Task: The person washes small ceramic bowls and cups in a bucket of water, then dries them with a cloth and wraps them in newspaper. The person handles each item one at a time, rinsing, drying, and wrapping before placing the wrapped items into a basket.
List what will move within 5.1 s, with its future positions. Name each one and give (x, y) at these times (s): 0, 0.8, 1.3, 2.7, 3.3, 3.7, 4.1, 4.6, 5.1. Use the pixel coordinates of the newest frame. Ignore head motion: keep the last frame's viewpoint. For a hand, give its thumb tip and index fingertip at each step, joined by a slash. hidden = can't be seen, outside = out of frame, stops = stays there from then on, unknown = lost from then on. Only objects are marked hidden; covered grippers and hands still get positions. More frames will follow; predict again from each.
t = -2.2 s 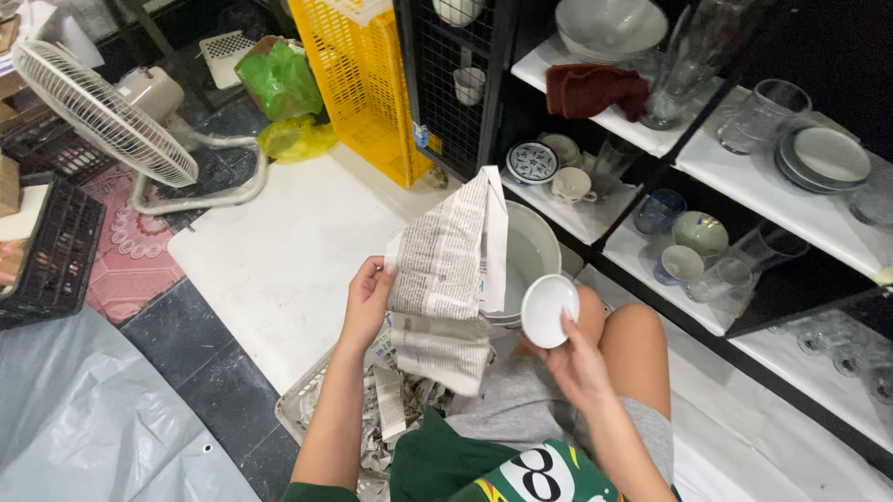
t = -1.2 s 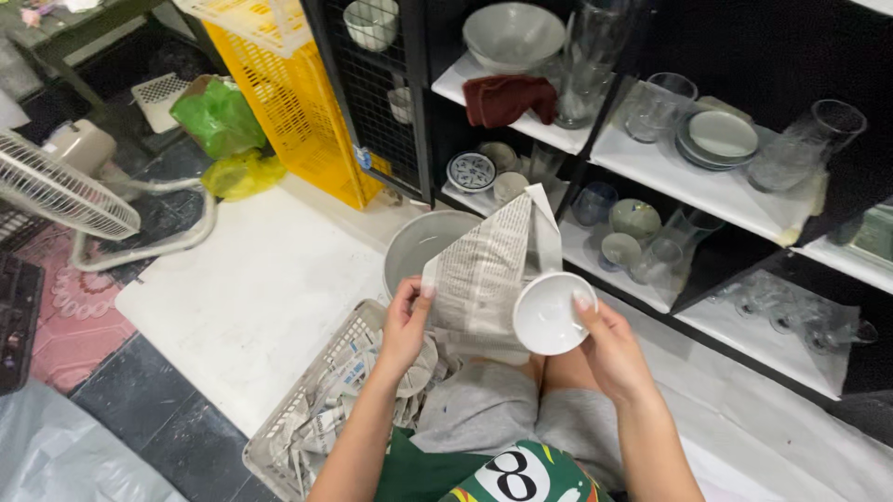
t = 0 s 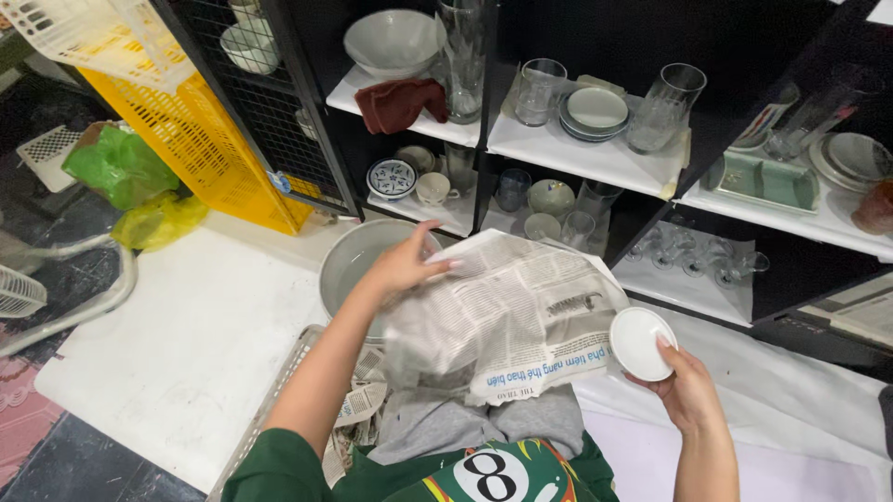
small white ceramic bowl: (643, 343) (628, 378) (516, 314) (473, 312) hidden hidden hidden hidden hidden
newspaper sheet: (505, 318) (498, 332) (462, 330) (441, 320) (492, 304) (506, 314) (498, 311) (471, 313) (471, 322)
left hand: (450, 269)/(433, 225) (406, 311)/(401, 298) (397, 321)/(393, 305) (391, 328)/(390, 301) (467, 343)/(468, 315) (464, 341)/(476, 324) (462, 340)/(475, 324) (465, 354)/(469, 331) (446, 376)/(441, 325)
right hand: (664, 340)/(645, 338) (654, 368)/(646, 365) (535, 304)/(537, 300) (489, 306)/(482, 306) (496, 322)/(498, 312) (556, 339)/(606, 312) (551, 333)/(565, 320) (475, 346)/(471, 341) (495, 358)/(467, 327)

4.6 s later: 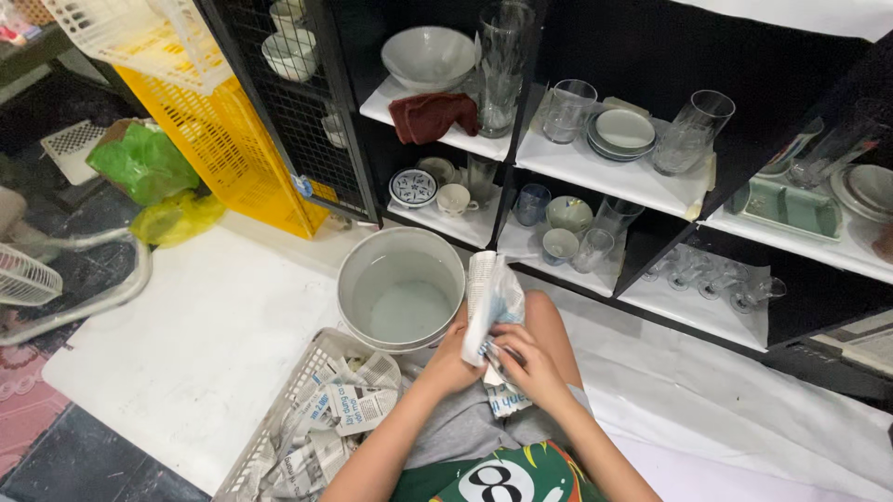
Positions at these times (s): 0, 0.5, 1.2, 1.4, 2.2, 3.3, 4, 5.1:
newspaper sheet: (494, 321) (495, 330) (488, 303) (491, 302) (494, 309) (485, 323) (480, 324) (452, 325)
left hand: (486, 362)/(490, 339) (469, 383)/(467, 332) (490, 335)/(478, 310) (497, 342)/(481, 318) (485, 333)/(482, 320) (479, 318)/(464, 305) (479, 330)/(472, 304) (445, 332)/(433, 286)
right hand: (499, 354)/(495, 349) (518, 367)/(490, 335) (500, 335)/(503, 317) (501, 337)/(509, 317) (497, 303)/(496, 284) (506, 340)/(495, 312) (498, 326)/(500, 306) (465, 328)/(462, 311)

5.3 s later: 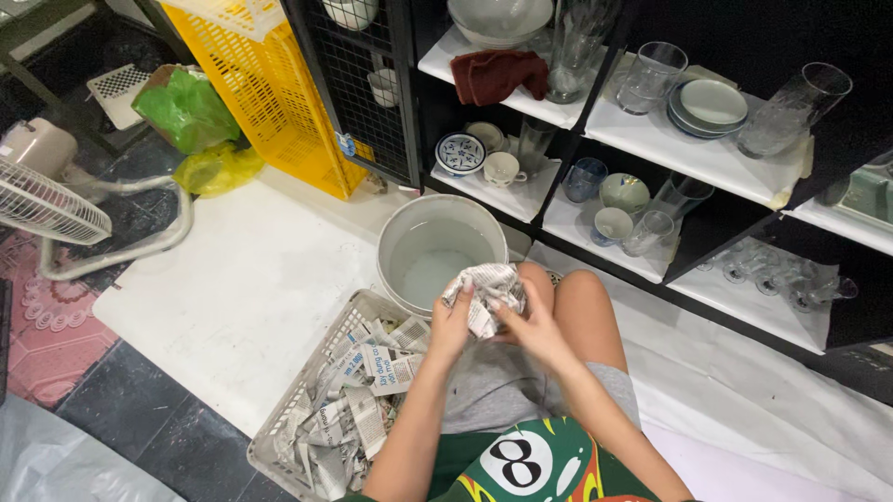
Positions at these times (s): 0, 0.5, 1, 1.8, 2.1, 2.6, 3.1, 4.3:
newspaper sheet: (486, 297) (477, 299) (465, 305) (433, 311) (441, 301) (433, 307) (441, 306) (426, 319)
pile of crumpled newspaper pieces: (354, 400) (354, 400) (354, 400) (354, 400) (346, 377) (346, 377) (349, 377) (353, 384)
left hand: (470, 281)/(482, 279) (473, 289)/(470, 274) (450, 287)/(451, 268) (409, 311)/(412, 304) (404, 347)/(381, 318) (407, 361)/(386, 330) (411, 356)/(382, 326) (401, 360)/(376, 329)
right hand: (501, 310)/(505, 286) (480, 313)/(486, 278) (476, 291)/(477, 289) (432, 308)/(434, 292) (442, 301)/(444, 289) (433, 305)/(439, 296) (440, 303)/(446, 294) (425, 317)/(435, 308)

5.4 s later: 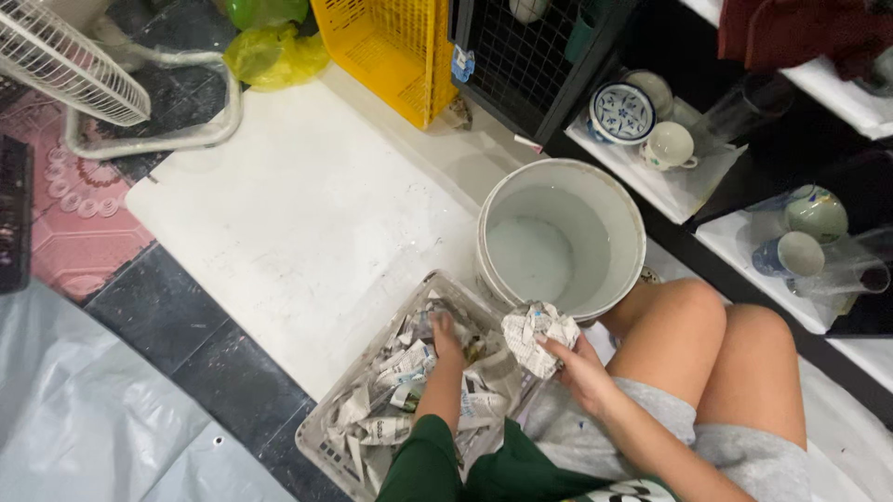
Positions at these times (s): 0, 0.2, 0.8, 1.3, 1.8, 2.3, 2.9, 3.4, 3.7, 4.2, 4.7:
newspaper sheet: (539, 337) (544, 339) (533, 335) (536, 335) (531, 328) (538, 330) (532, 334) (507, 346) (483, 352) (469, 367) (435, 343)
pile of crumpled newspaper pieces: (414, 383) (418, 378) (410, 379) (413, 385) (402, 389) (410, 388) (413, 408) (409, 435) (401, 437) (415, 397) (415, 397)
left hand: (462, 362)/(455, 332) (475, 359)/(471, 316) (457, 340)/(435, 295) (467, 352)/(436, 321) (448, 344)/(447, 314) (440, 331)/(440, 301) (427, 374)/(439, 355) (424, 475)/(414, 436) (432, 452)/(431, 417) (465, 374)/(458, 368) (437, 343)/(417, 325)
right hand: (543, 339)/(544, 320) (547, 341)/(550, 325) (538, 335)/(539, 319) (539, 336)/(539, 321) (535, 332)/(537, 315) (542, 332)/(542, 316) (536, 337)/(537, 321) (511, 350)/(507, 332) (495, 357)/(491, 336) (480, 367)/(480, 345) (504, 379)/(493, 365)

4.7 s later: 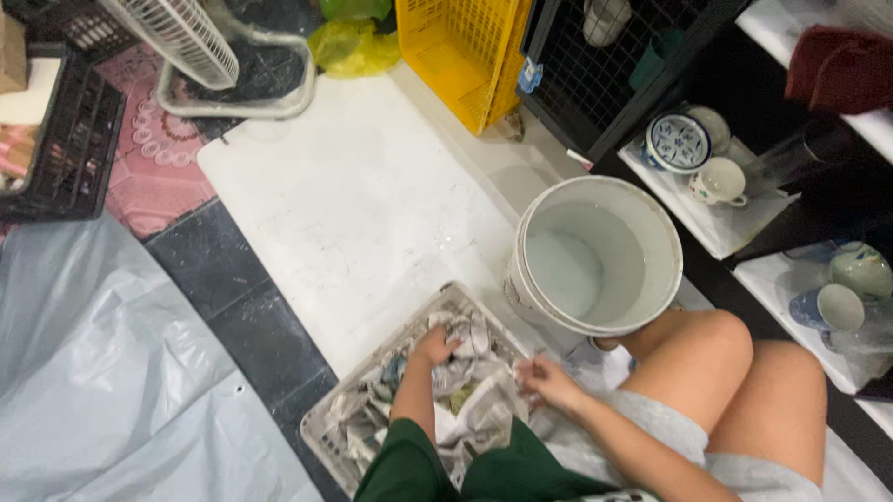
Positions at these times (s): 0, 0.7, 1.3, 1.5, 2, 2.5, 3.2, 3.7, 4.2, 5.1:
small white ceramic bowl: hidden hidden hidden hidden outside outside outside outside (704, 307) (557, 290)
beige plastic basket: (424, 395) (424, 395) (430, 382) (446, 369) (463, 359) stops
left hand: (466, 338)/(448, 318) (447, 331)/(439, 331) (438, 296)/(436, 288) (452, 278)/(447, 273) (534, 286)/(530, 265) outside outside outside (750, 312)/(727, 302) (576, 289)/(566, 271)
right hand: (527, 384)/(517, 369) (522, 377)/(519, 368) (521, 390)/(523, 379) (521, 393)/(526, 382) (567, 349)/(569, 327) outside outside outside (879, 398)/outside (637, 299)/(628, 290)

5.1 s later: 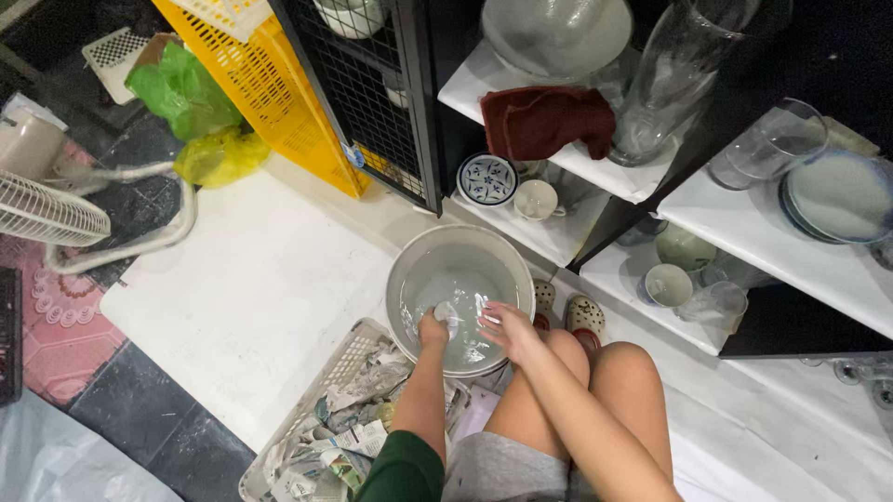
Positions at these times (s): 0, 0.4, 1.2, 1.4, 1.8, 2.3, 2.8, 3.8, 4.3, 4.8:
small white ceramic bowl: (444, 318) (456, 292) (450, 302) (456, 297) (444, 299) (438, 308) (452, 288) (438, 282) (440, 290) (464, 290)
dark red cloth: (546, 121) (546, 121) (546, 121) (546, 121) (546, 121) (546, 121) (523, 122) (449, 316) (456, 327) (490, 350)
left hand: (447, 316)/(436, 301) (444, 285)/(444, 280) (450, 292)/(443, 286) (444, 285)/(444, 282) (444, 301)/(446, 284) (419, 303)/(428, 299) (416, 290)/(438, 273) (408, 300)/(415, 274) (408, 300)/(422, 276) (430, 304)/(434, 283)
right hand: (493, 311)/(486, 305) (490, 298)/(489, 292) (478, 303)/(483, 294) (469, 301)/(480, 294) (479, 293)/(482, 283) (537, 213)/(554, 182) (553, 134)/(558, 113) (483, 339)/(458, 323) (484, 352)/(462, 330) (500, 301)/(482, 286)

